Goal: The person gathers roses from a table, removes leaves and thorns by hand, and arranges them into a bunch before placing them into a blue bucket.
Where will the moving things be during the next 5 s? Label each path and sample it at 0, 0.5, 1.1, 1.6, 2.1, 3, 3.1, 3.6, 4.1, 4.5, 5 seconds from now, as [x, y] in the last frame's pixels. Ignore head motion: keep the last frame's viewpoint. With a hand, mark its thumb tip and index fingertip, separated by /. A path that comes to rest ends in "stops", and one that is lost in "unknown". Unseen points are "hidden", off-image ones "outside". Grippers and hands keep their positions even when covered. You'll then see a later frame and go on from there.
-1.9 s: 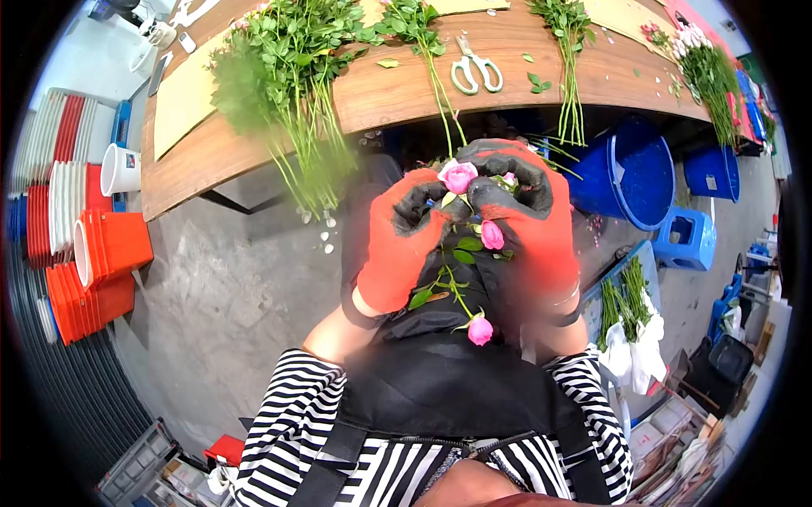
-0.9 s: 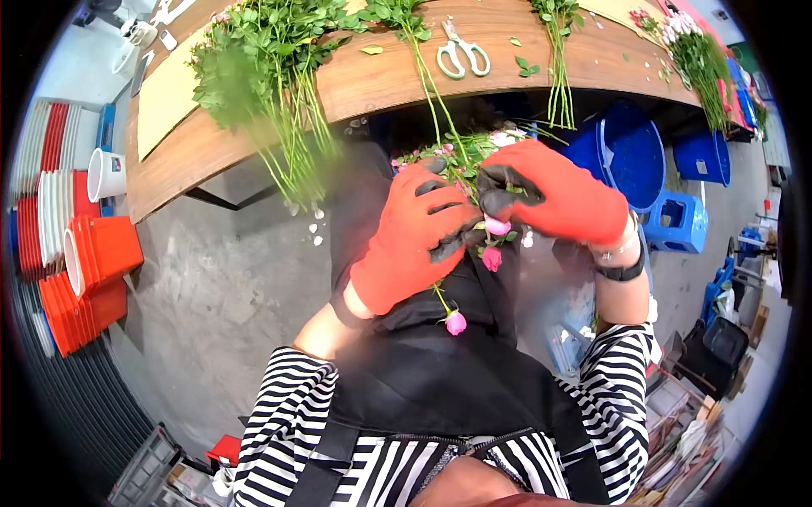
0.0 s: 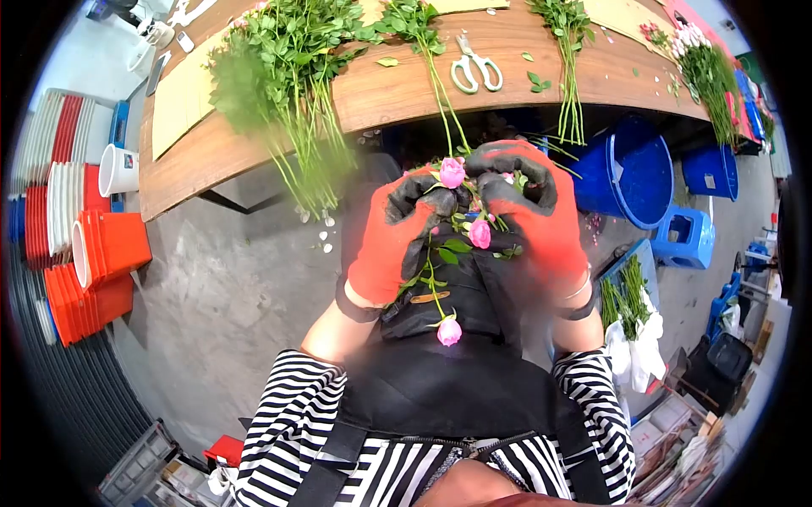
pink spray rose stem with three blooms: [448, 248] [454, 247] [456, 237] [459, 242] [457, 245] [435, 216] [397, 201] [301, 46] hidden hidden hidden
pink spray rose stem with many blooms: [417, 34] [417, 34] [417, 34] [417, 34] [417, 34] [417, 34] [417, 34] [417, 34] [417, 34] [420, 32] [397, 19]
left hand: [437, 197]/[447, 176] [447, 208]/[453, 180] [445, 206]/[441, 180] [447, 211]/[443, 186] [435, 193]/[451, 174] [339, 144]/[371, 135] [300, 141]/[328, 115] [234, 90]/[255, 57] [340, 160]/[360, 142] [367, 176]/[383, 165] [327, 120]/[342, 103]
right hand: [483, 202]/[482, 166] [489, 199]/[488, 165] [470, 218]/[486, 170] [473, 210]/[482, 171] [484, 196]/[475, 157] [455, 212]/[425, 170] [432, 235]/[410, 200] [503, 211]/[499, 180] [570, 101]/[590, 86] [449, 130]/[450, 128] [494, 172]/[500, 149]

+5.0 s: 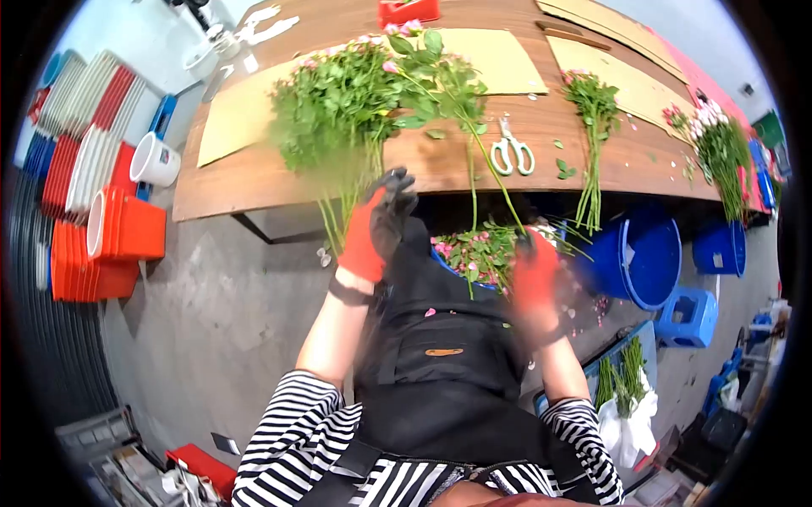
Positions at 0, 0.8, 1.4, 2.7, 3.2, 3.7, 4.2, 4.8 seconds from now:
pink spray rose stem with many blooms: [454, 99] [441, 196] [421, 189] [470, 220] [467, 218] [436, 204] [490, 275] [476, 317]
left hand: [387, 184]/[400, 171] [427, 212]/[418, 190] [413, 212]/[396, 191] [463, 254]/[451, 221] [461, 246]/[431, 219] [441, 238]/[409, 224] [443, 251]/[457, 225] [482, 292]/[492, 265]
right hand: [517, 251]/[525, 232] [486, 240]/[482, 213] [453, 271]/[465, 237] [492, 251]/[496, 219] [493, 256]/[497, 232] [508, 260]/[521, 224] [500, 288]/[507, 250] [499, 294]/[513, 253]

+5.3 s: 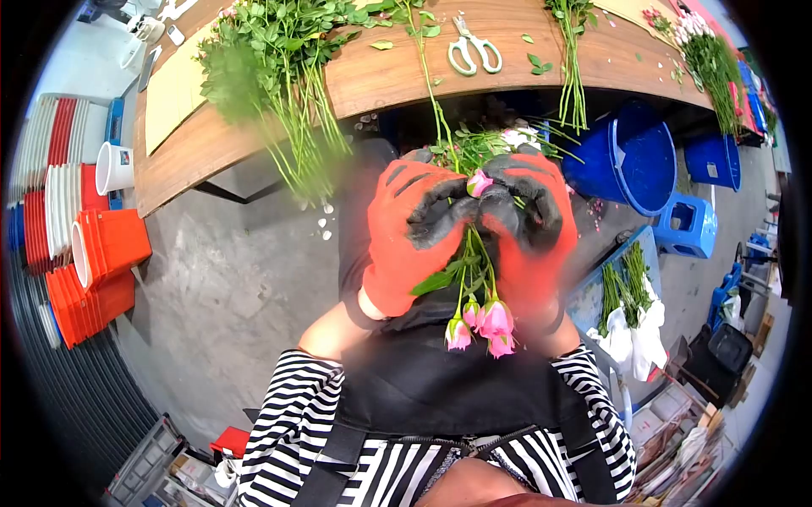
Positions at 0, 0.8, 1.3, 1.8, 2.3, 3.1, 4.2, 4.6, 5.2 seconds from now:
pink spray rose stem with many blooms: [469, 247] [449, 239] [445, 232] [450, 196] [465, 221] [475, 215] [484, 221] [498, 254] [468, 231]
left hand: [463, 211]/[459, 184] [432, 178]/[434, 159] [427, 161]/[421, 123] [432, 177]/[429, 149] [455, 184]/[464, 163] [456, 193]/[457, 158] [463, 197]/[468, 172] [472, 231]/[493, 207] [452, 190]/[464, 164]
right hand: [483, 212]/[503, 177] [503, 173]/[521, 135] [458, 231]/[458, 184] [481, 190]/[482, 139] [503, 167]/[488, 132] [490, 195]/[501, 143] [509, 192]/[498, 144] [534, 183]/[512, 143] [488, 194]/[482, 150]

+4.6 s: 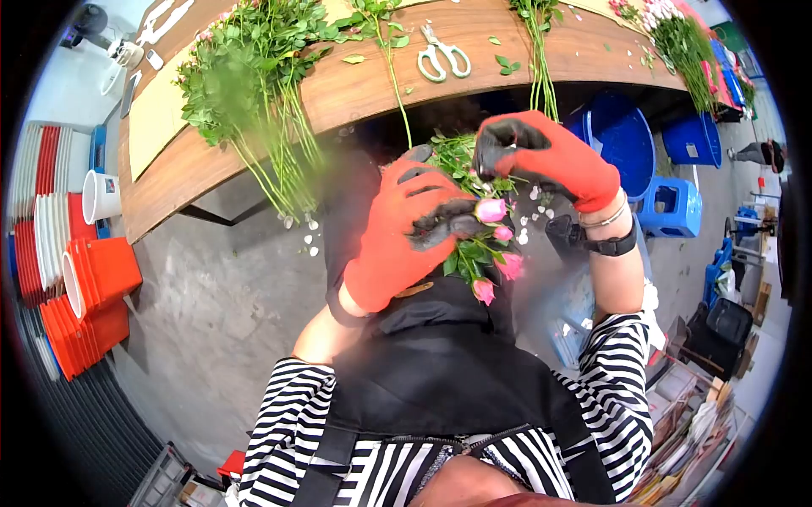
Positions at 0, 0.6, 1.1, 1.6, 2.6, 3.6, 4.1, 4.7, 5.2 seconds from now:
pink spray rose stem with many blooms: [475, 246] [442, 226] [424, 216] [425, 223] [449, 195] [454, 184] [455, 184] [456, 198] [457, 209]
left hand: [448, 227]/[465, 202] [424, 189]/[434, 165] [404, 176]/[424, 147] [411, 178]/[427, 155] [432, 184]/[435, 151] [434, 181]/[425, 151] [431, 179]/[426, 152] [439, 193]/[442, 162] [435, 192]/[441, 154]
right hand: [501, 175]/[478, 141] [457, 189]/[448, 149] [469, 153]/[471, 115] [447, 184]/[445, 139] [450, 188]/[451, 125] [475, 160]/[483, 117] [483, 166]/[497, 124] [469, 172]/[467, 136] [475, 192]/[464, 151]

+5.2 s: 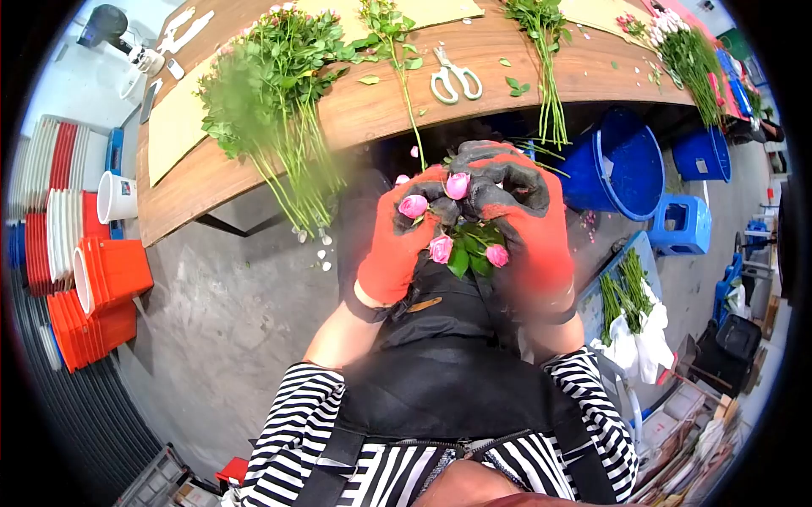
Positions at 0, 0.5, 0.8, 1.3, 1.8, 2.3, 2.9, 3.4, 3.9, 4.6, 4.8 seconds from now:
pink spray rose stem with many blooms: [462, 228] [465, 216] [460, 218] [456, 202] [459, 189] [439, 187] [447, 193] [447, 193] [455, 200] stops
left hand: [442, 212]/[449, 176] [446, 209]/[449, 177] [446, 213]/[445, 179] [438, 199]/[431, 170] [452, 208]/[449, 170] [444, 207]/[434, 175] [445, 211]/[441, 182] [440, 211]/[437, 178] [454, 213]/[449, 180] [442, 222]/[454, 187] [444, 227]/[455, 189]
right hand: [479, 212]/[469, 175] [487, 186]/[499, 149] [469, 208]/[480, 168] [477, 203]/[492, 158] [468, 213]/[482, 161] [497, 187]/[515, 154] [473, 211]/[477, 176] [456, 214]/[477, 160] [480, 205]/[483, 158] [480, 212]/[476, 169] [485, 208]/[478, 173]

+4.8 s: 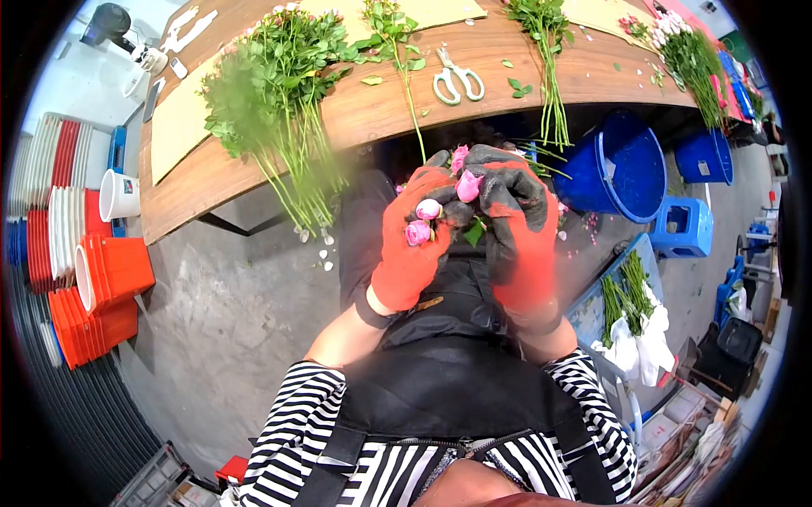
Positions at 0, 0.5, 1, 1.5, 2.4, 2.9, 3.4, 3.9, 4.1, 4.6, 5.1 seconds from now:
pink spray rose stem with many blooms: [458, 207] [473, 213] [484, 231] [447, 209] [461, 240] [466, 242] [458, 257] [452, 255] [444, 249] [457, 252] [457, 247]
left hand: [445, 227]/[456, 189] [455, 233]/[471, 195] [469, 249]/[483, 225] [432, 222]/[432, 188] [446, 219]/[444, 182] [447, 219]/[445, 195] [440, 236]/[453, 207] [430, 225]/[440, 205] [428, 214]/[432, 188] [439, 222]/[438, 200] [435, 215]/[437, 196]
right hand: [485, 208]/[479, 174] [518, 211]/[521, 168] [521, 210]/[518, 164] [481, 218]/[479, 158] [465, 214]/[463, 159] [474, 210]/[474, 174] [488, 221]/[475, 191] [485, 199]/[471, 167] [459, 220]/[464, 178] [464, 223]/[458, 185] [465, 213]/[458, 175]

